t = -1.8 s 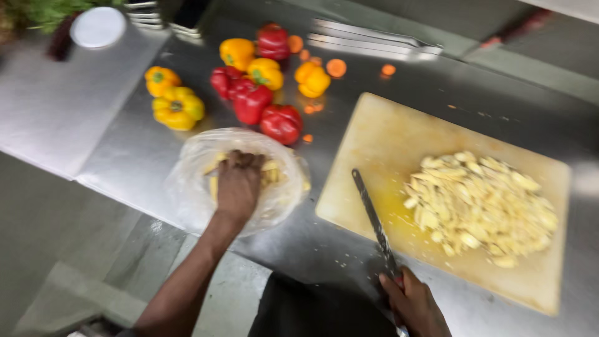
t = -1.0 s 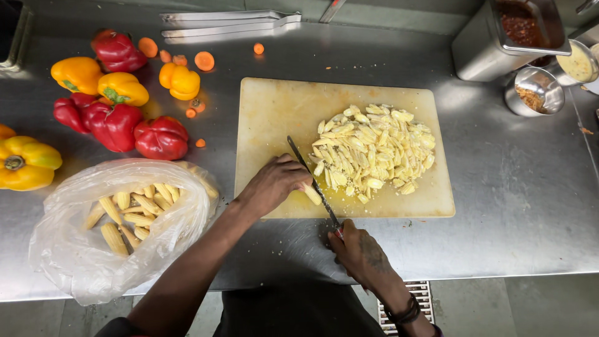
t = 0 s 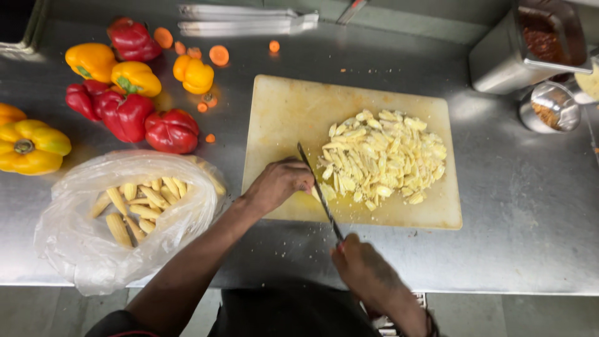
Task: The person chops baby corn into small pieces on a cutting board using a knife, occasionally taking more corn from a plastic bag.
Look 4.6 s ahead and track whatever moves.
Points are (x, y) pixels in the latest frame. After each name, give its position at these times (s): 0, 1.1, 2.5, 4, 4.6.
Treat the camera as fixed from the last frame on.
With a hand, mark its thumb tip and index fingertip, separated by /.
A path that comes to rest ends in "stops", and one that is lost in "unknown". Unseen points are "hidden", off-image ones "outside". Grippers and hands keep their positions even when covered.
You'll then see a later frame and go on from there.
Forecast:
long kitchen knife with red handle: (330, 215) (322, 203) (370, 192) (337, 217) (334, 207)
left hand: (309, 189)/(306, 185) (303, 187)/(307, 186) (62, 204)/(72, 209) (315, 189)/(313, 192) (319, 191)/(320, 191)
right hand: (333, 247)/(344, 248) (329, 244)/(338, 251) (353, 227)/(354, 231) (349, 245)/(366, 237) (345, 245)/(357, 238)

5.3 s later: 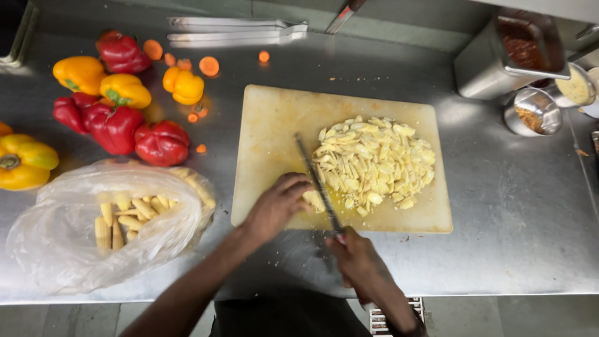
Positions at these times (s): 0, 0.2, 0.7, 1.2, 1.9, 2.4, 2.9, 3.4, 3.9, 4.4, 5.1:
long kitchen knife with red handle: (329, 211) (380, 201) (403, 195) (393, 197) (348, 198) (339, 213) (334, 214) (336, 224) (324, 212) (359, 198) (318, 217)
clear plastic bag of baby corn: (114, 223) (114, 223) (114, 223) (131, 220) stops
left hand: (313, 205)/(315, 191) (345, 214)/(339, 160) (260, 213)/(234, 170) (195, 258)/(193, 242) (130, 189)/(82, 168) (195, 196)/(191, 184) (312, 199)/(319, 194) (311, 199)/(314, 201) (306, 196)/(316, 201) (334, 217)/(332, 170) (134, 213)/(122, 209)
right hand: (330, 237)/(337, 247) (363, 229)/(365, 239) (380, 228)/(378, 228) (370, 226)/(367, 220) (342, 236)/(346, 238) (337, 250)/(348, 259) (343, 252)/(338, 239) (340, 263)/(347, 255) (332, 251)/(347, 245) (348, 228)/(352, 235) (320, 249)/(330, 251)

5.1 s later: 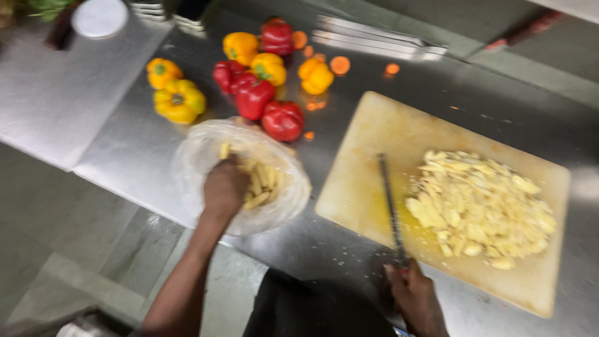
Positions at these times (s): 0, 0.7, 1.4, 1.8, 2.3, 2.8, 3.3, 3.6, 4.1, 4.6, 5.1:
long kitchen knife with red handle: (395, 232) (412, 238) (405, 240) (402, 230) (405, 234) (435, 229) (393, 243) (391, 237) (415, 233) (418, 246) (408, 231)
baby corn cob: hidden hidden hidden hidden hidden hidden hidden hidden (356, 189) (403, 217) (402, 215)
left hand: (242, 172)/(234, 166) (390, 206)/(401, 206) (392, 209)/(394, 209) (390, 209)/(392, 210) (389, 201)/(393, 203) (397, 223)/(406, 206) (243, 191)/(239, 178) (234, 189)/(225, 187) (328, 189)/(339, 181) (395, 204)/(393, 204) (395, 207)/(391, 206)
right hand: (389, 265)/(397, 270) (413, 286)/(421, 269) (402, 273)/(425, 273) (394, 273)/(408, 272) (401, 277)/(419, 278) (419, 256)/(421, 267) (385, 278)/(391, 280) (383, 271)/(388, 270) (408, 267)/(417, 274) (416, 297)/(421, 289) (406, 270)/(424, 268)

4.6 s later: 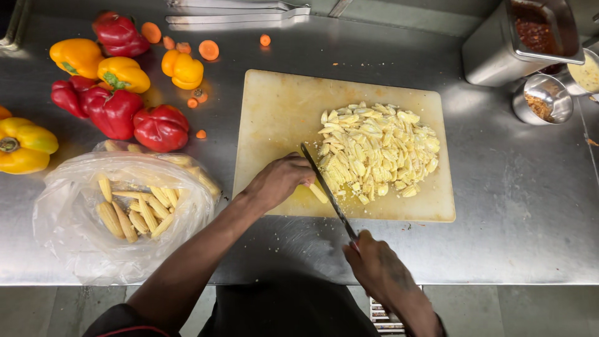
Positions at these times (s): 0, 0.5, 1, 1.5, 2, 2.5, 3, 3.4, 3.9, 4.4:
long kitchen knife with red handle: (339, 212) (324, 202) (321, 201) (370, 186) (331, 207) (316, 194) (307, 198) (327, 207) (323, 208) (323, 211)
clear plastic bag of baby corn: (125, 212) (125, 212) (125, 212) (125, 212) (113, 205) (129, 218) stops
left hand: (306, 181)/(304, 182) (307, 183)/(303, 184) (309, 188)/(311, 186) (340, 199)/(331, 147) (167, 238)/(159, 217) (93, 231)/(54, 232) (73, 233)/(71, 208) (297, 183)/(308, 176) (302, 186)/(304, 188) (301, 187)/(301, 189)
right hand: (348, 258)/(351, 249) (331, 239)/(346, 231) (318, 233)/(325, 228) (356, 222)/(361, 234) (326, 239)/(330, 242) (294, 225)/(293, 214) (309, 229)/(315, 222) (329, 240)/(339, 243) (331, 243)/(342, 239) (330, 250)/(344, 250)

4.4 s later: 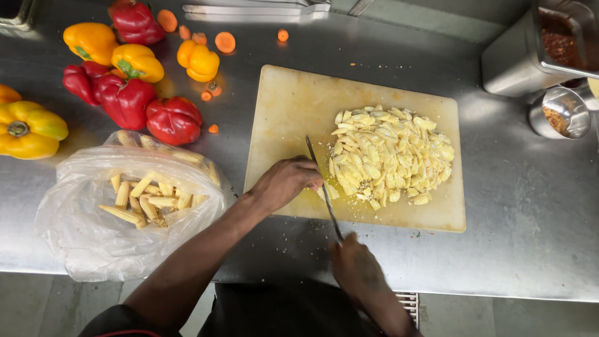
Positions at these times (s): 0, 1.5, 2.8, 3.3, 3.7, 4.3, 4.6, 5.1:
long kitchen knife with red handle: (331, 210) (383, 194) (363, 195) (337, 205) (339, 208) (334, 208) (332, 205) (327, 205)
baby corn cob: hidden hidden hidden (271, 195) (325, 199) stops
left hand: (311, 184)/(311, 187) (350, 210)/(346, 158) (171, 204)/(155, 196) (238, 201)/(246, 187) (311, 185)/(314, 186) (313, 183)/(314, 183) (314, 185)/(312, 186) (317, 190)/(316, 189)
right hand: (338, 249)/(351, 250) (369, 222)/(373, 235) (348, 229)/(352, 234) (338, 242)/(349, 250) (358, 252)/(345, 235) (343, 250)/(352, 239) (340, 253)/(348, 246) (328, 249)/(337, 240)

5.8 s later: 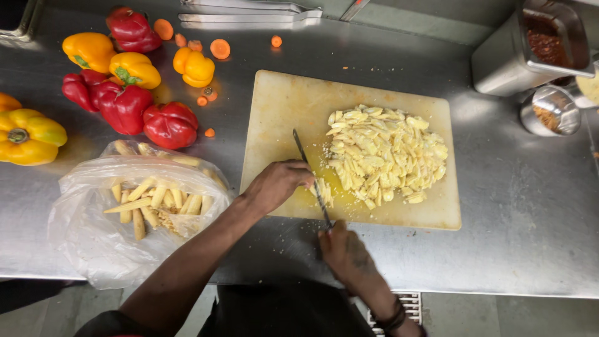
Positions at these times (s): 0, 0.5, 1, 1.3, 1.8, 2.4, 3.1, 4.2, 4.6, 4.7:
long kitchen knife with red handle: (320, 199) (338, 191) (312, 216) (313, 212) (328, 204) (335, 218) (317, 196) (315, 200) (318, 203) (325, 198)
baby corn cob: hidden hidden hidden hidden (234, 199) (312, 190) (311, 189) (306, 182) (307, 180) hidden
left hand: (298, 180)/(306, 182) (308, 181)/(315, 176) (184, 209)/(171, 198) (175, 203)/(164, 210) (226, 203)/(223, 187) (304, 182)/(304, 182) (302, 184)/(303, 184) (296, 176)/(302, 178) (293, 178)/(301, 177) (307, 181)/(315, 180)
right hand: (322, 234)/(337, 238) (336, 225)/(339, 232) (311, 251)/(323, 256) (314, 246)/(327, 254) (331, 236)/(341, 245) (343, 258)/(342, 251) (330, 241)/(338, 245) (320, 235)/(326, 229) (319, 239)/(332, 250) (328, 234)/(336, 250)

